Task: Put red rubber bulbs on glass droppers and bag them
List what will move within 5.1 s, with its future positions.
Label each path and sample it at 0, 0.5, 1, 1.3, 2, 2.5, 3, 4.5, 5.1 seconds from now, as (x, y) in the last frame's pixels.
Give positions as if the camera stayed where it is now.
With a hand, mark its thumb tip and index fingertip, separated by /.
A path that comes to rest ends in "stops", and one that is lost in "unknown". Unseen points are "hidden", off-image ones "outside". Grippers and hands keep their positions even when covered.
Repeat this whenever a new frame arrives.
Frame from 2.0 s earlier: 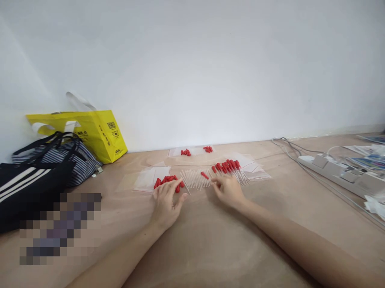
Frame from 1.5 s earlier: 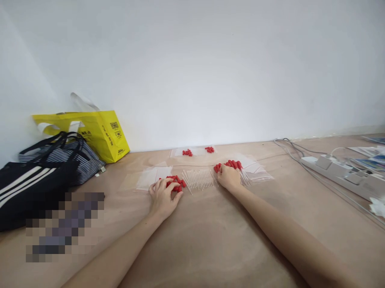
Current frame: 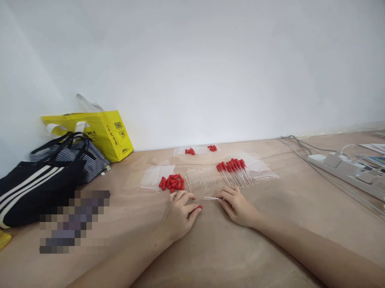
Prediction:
red rubber bulb: (199, 207) (194, 198) (195, 199) (195, 199) (196, 206) (200, 205) (195, 204) (216, 167) (217, 167)
clear glass dropper tube: (213, 198) (205, 201) (206, 200) (206, 201) (206, 205) (207, 206) (205, 204) hidden hidden
left hand: (199, 207)/(201, 208) (196, 199)/(198, 201) (196, 200)/(200, 202) (196, 200)/(199, 202) (199, 205)/(200, 209) (200, 206)/(202, 209) (203, 210)/(200, 202) (180, 186)/(177, 187) (184, 188)/(180, 187)
right hand: (220, 200)/(215, 202) (214, 206)/(209, 206) (214, 205)/(209, 206) (214, 206)/(209, 208) (213, 206)/(209, 210) (211, 206)/(208, 210) (210, 204)/(206, 207) (217, 174)/(218, 174) (221, 177)/(222, 178)

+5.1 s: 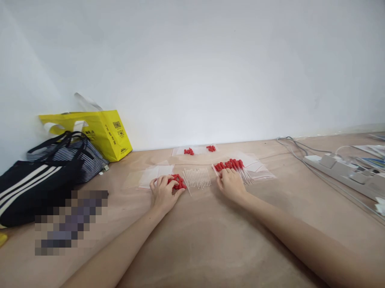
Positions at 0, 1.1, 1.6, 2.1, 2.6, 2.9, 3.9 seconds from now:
red rubber bulb: hidden (195, 200) (193, 197) (194, 204) (195, 206) (197, 206) (215, 167)
clear glass dropper tube: hidden (211, 198) (206, 199) (207, 203) (207, 205) (206, 205) hidden
left hand: (183, 188)/(179, 187) (196, 201)/(199, 201) (195, 199)/(197, 199) (198, 204)/(199, 206) (200, 206)/(201, 208) (198, 207)/(200, 209) (182, 189)/(181, 185)
right hand: (219, 177)/(221, 179) (218, 201)/(216, 203) (213, 203)/(209, 204) (214, 203)/(209, 206) (211, 204)/(208, 209) (210, 204)/(207, 207) (220, 172)/(220, 173)

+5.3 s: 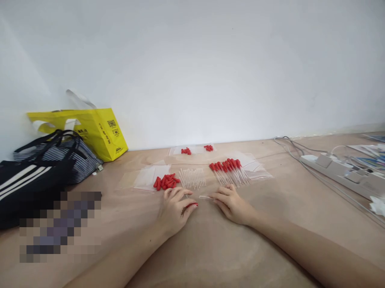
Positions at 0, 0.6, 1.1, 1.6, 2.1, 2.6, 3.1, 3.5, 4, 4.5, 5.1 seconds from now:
red rubber bulb: (192, 205) (191, 198) (192, 204) (193, 207) (200, 179) (209, 166) stops
clear glass dropper tube: (208, 198) (202, 199) (203, 203) (203, 205) (209, 187) hidden hidden hidden (213, 178) stops
left hand: (195, 204)/(196, 205) (192, 198)/(195, 199) (195, 204)/(196, 207) (197, 206)/(199, 210) (187, 195)/(185, 178) (176, 187)/(173, 185) (173, 184)/(170, 184) (170, 183)/(169, 185) (185, 203)/(187, 202) (193, 203)/(194, 202) (192, 198)/(195, 197)
right hand: (216, 201)/(210, 200) (212, 205)/(204, 204) (217, 203)/(207, 206) (209, 205)/(204, 208) (214, 191)/(211, 192) (213, 173)/(213, 172) (190, 182)/(194, 185) (186, 188)/(186, 191) (215, 200)/(217, 201) (210, 197)/(213, 197) (210, 196)/(210, 199)

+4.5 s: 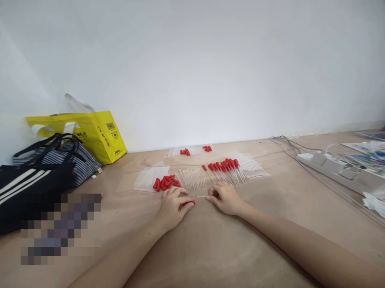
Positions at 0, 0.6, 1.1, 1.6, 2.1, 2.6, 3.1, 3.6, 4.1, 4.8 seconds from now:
red rubber bulb: (190, 202) (190, 196) (189, 202) (189, 206) (188, 205) (210, 168) hidden hidden hidden hidden
clear glass dropper tube: (205, 197) (203, 196) (201, 201) (201, 203) (200, 203) (216, 176) hidden hidden hidden hidden
clear glass dropper tube: hidden hidden hidden hidden hidden hidden hidden hidden (207, 179) (205, 197)
left hand: (192, 203)/(194, 202) (191, 198)/(194, 197) (193, 202)/(194, 204) (194, 205)/(195, 209) (195, 206)/(196, 207) (175, 187)/(175, 181) (171, 185)/(168, 183) (168, 182)/(165, 184) (190, 205)/(189, 204) (193, 200)/(194, 201)
right hand: (209, 197)/(212, 197) (208, 195)/(209, 199) (209, 201)/(207, 206) (206, 203)/(204, 207) (203, 205)/(200, 204) (215, 179)/(213, 176) (210, 175)/(210, 175) (202, 174)/(205, 176) (212, 180)/(212, 183) (212, 200)/(205, 198)

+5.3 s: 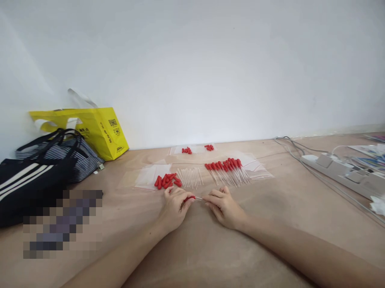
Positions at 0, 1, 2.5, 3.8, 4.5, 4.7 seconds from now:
red rubber bulb: (190, 198) (192, 203) (204, 166) (198, 167) stops
clear glass dropper tube: (202, 199) (202, 202) hidden (203, 177) stops
red rubber bulb: hidden hidden hidden (191, 202) (192, 194) (192, 194)
clear glass dropper tube: hidden hidden hidden (214, 186) (204, 195) (202, 196)
left hand: (193, 198)/(194, 200) (197, 203)/(197, 208) (177, 186)/(179, 183) (190, 205)/(192, 203) (191, 196)/(196, 195) (192, 196)/(195, 196)
right hand: (209, 203)/(200, 201) (206, 202)/(199, 204) (209, 173)/(209, 175) (221, 188)/(216, 189) (211, 197)/(208, 199) (208, 199)/(205, 201)

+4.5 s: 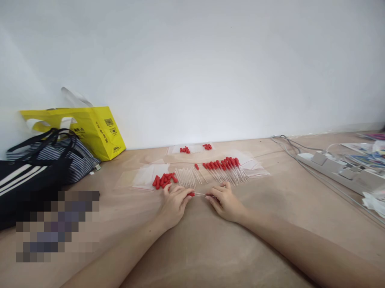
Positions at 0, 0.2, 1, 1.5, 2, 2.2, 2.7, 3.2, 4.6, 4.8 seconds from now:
red rubber bulb: (191, 194) (190, 193) (192, 203) (193, 203) (187, 199) (198, 170) (202, 166) stops
clear glass dropper tube: (202, 194) (201, 195) (202, 202) (202, 201) (200, 198) (207, 177) (206, 173) hidden (207, 176) (207, 176)
left hand: (189, 195)/(194, 194) (190, 195)/(194, 196) (194, 203)/(196, 208) (197, 203)/(198, 205) (190, 200)/(192, 197) (179, 188)/(177, 178) (175, 185)/(178, 181) (175, 180)/(175, 181) (191, 195)/(193, 195) (193, 195)/(195, 196)
right hand: (209, 196)/(206, 198) (207, 198)/(203, 201) (207, 201)/(205, 205) (205, 200)/(204, 206) (207, 197)/(204, 197) (211, 181)/(209, 183) (208, 173)/(208, 174) (197, 173)/(199, 175) (208, 197)/(203, 197) (207, 198)/(202, 199)

